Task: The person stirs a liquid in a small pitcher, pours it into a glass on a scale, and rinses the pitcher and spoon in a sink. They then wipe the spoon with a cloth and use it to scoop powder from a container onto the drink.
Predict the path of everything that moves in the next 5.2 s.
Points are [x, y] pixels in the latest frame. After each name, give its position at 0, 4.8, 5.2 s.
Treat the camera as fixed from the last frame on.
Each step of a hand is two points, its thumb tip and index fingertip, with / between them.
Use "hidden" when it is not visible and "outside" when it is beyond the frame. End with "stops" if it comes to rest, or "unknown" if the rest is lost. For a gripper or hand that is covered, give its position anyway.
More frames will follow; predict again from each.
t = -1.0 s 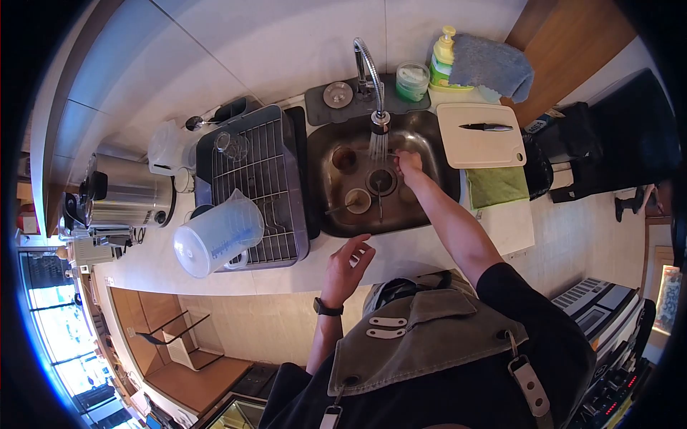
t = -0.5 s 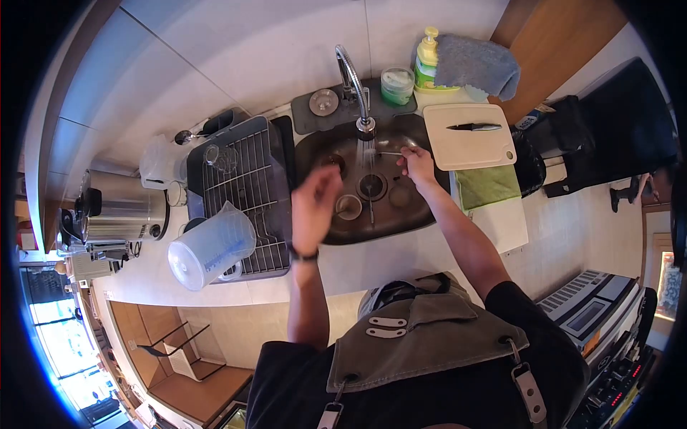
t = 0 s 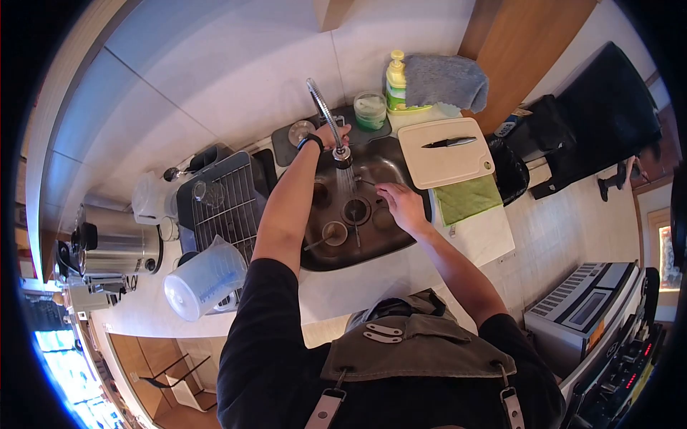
long metal spoon: [370, 183] [308, 272] outside
left hand: [351, 126]/[344, 140] outside outside
right hand: [380, 193]/[379, 189] [333, 264]/[322, 235] outside

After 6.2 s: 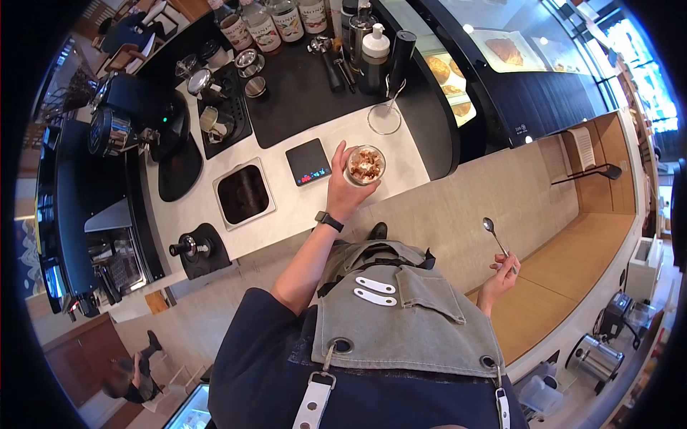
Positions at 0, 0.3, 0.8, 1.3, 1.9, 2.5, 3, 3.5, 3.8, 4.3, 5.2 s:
long metal spoon: [498, 241] [498, 234] [488, 238] [462, 251] [460, 260] [461, 254] [444, 251] [440, 268] [443, 248] [404, 192] [375, 145]
glass of iced coffee: [365, 166] [366, 163] [368, 162] [368, 162] [368, 162] [347, 167] [327, 171] stops
black digital scale: [308, 162] [308, 162] [308, 162] [306, 136] [292, 109] stops
left hand: [380, 184]/[342, 142] [382, 181]/[342, 141] [363, 185]/[324, 145] [311, 156]/[300, 107] [345, 176]/[334, 129] [358, 189]/[329, 139] [301, 182]/[293, 149] [314, 140]/[309, 112] [314, 141]/[309, 113] [314, 140]/[309, 112] [320, 196]/[292, 150]
right hand: [512, 258]/[507, 253] [513, 249]/[506, 244] [504, 254]/[498, 249] [478, 265]/[472, 262] [474, 274]/[469, 270] [476, 264]/[472, 262] [461, 259]/[455, 258] [455, 273]/[449, 274] [462, 260]/[456, 258] [423, 195]/[415, 194] [397, 160]/[388, 162]

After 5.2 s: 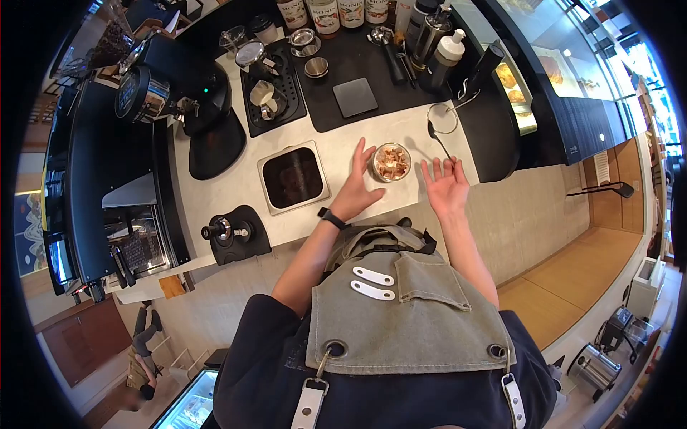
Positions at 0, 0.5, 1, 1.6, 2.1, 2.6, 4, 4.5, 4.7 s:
long metal spoon: [441, 144] [412, 131] [430, 146] [277, 134] [312, 135] [370, 149] [387, 164] stops
glass of iced coffee: [391, 163] [378, 162] [370, 167] stops
small steel milk pitcher: [265, 97] [265, 97] [265, 97] [281, 125] [301, 124] [350, 125] [366, 139] [375, 143] [376, 145]
left hand: [384, 187]/[361, 137] [382, 186]/[349, 134] [280, 122]/[260, 123] [260, 137]/[251, 136] [273, 128]/[267, 125] [320, 123]/[328, 118] [354, 126]/[366, 125] [366, 132]/[378, 132] [368, 132]/[381, 133]
right hand: [459, 160]/[453, 161] [434, 148]/[425, 147] [462, 168]/[451, 161] [296, 140]/[280, 129] [339, 157]/[321, 145] [407, 163]/[382, 160] [402, 173]/[393, 163] stops

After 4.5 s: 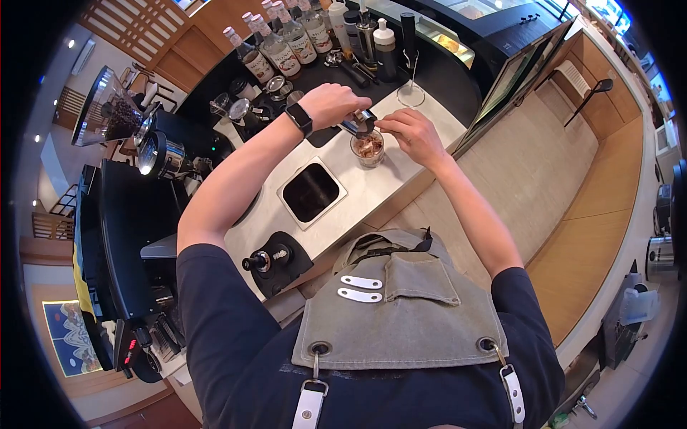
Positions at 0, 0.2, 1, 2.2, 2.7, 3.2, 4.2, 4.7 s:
long metal spoon: [375, 124] [375, 125] [374, 120] [362, 137] [371, 132] [377, 134] [385, 130] [383, 121]
small steel milk pitcher: [359, 121] [360, 122] [359, 122] [344, 136] [353, 140] [360, 139] [369, 129] [366, 124]
left hand: [347, 112]/[355, 108] [348, 112]/[358, 107] [357, 114]/[361, 108] [338, 125]/[343, 121] [346, 127]/[355, 122] [355, 127]/[361, 123] [365, 117]/[371, 113] [365, 112]/[371, 107]
right hand: [392, 131]/[380, 122] [392, 132]/[380, 122] [391, 130]/[378, 120] [382, 144]/[364, 134] [387, 150]/[371, 138] [398, 147]/[380, 137] [401, 139]/[389, 130] [400, 135]/[388, 125]

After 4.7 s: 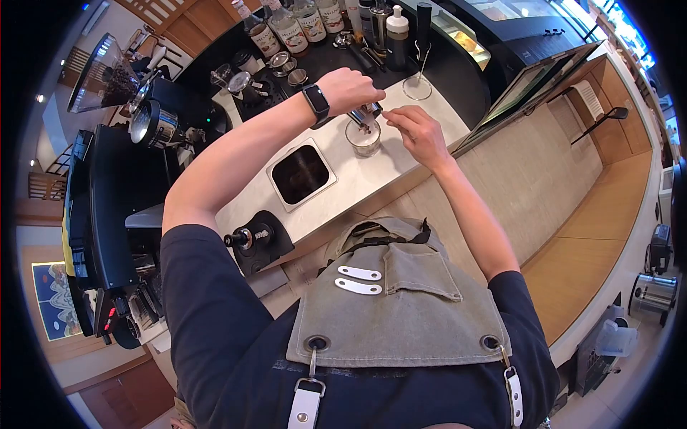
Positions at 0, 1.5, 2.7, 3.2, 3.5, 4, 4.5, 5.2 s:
long metal spoon: [382, 112] [379, 120] [379, 123] [373, 120] [378, 124] [382, 118] [379, 121] [386, 132]
left hand: [364, 100]/[371, 95] [356, 102]/[363, 98] [352, 101]/[363, 97] [349, 97]/[355, 93] [353, 100]/[356, 97] [357, 100]/[364, 95] stops
right hand: [398, 128]/[387, 117] [399, 133]/[384, 122] [399, 133]/[383, 121] [396, 132]/[379, 120] [401, 136]/[384, 125] [403, 132]/[387, 121] [402, 134]/[385, 124] [416, 151]/[401, 139]

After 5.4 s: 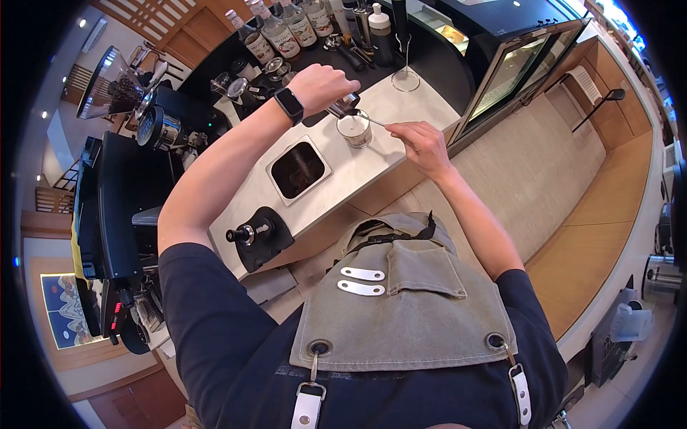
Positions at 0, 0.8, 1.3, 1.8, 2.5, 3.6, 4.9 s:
long metal spoon: [376, 122] [373, 121] [376, 116] [381, 114] [454, 219] [569, 375] outside
small steel milk pitcher: [343, 104] [284, 108] [286, 170] [314, 169] [421, 189] [586, 355] [546, 400]
left hand: [337, 91]/[345, 88] [271, 118]/[262, 117] [282, 188]/[273, 190] [314, 186]/[306, 186] [406, 205]/[396, 196] [574, 343]/[579, 336] [540, 395]/[540, 392]
right hand: [404, 138]/[390, 127] [392, 130]/[390, 123] [399, 120]/[396, 120] [410, 123]/[405, 121] [477, 236]/[472, 229] [562, 390]/[563, 383] outside

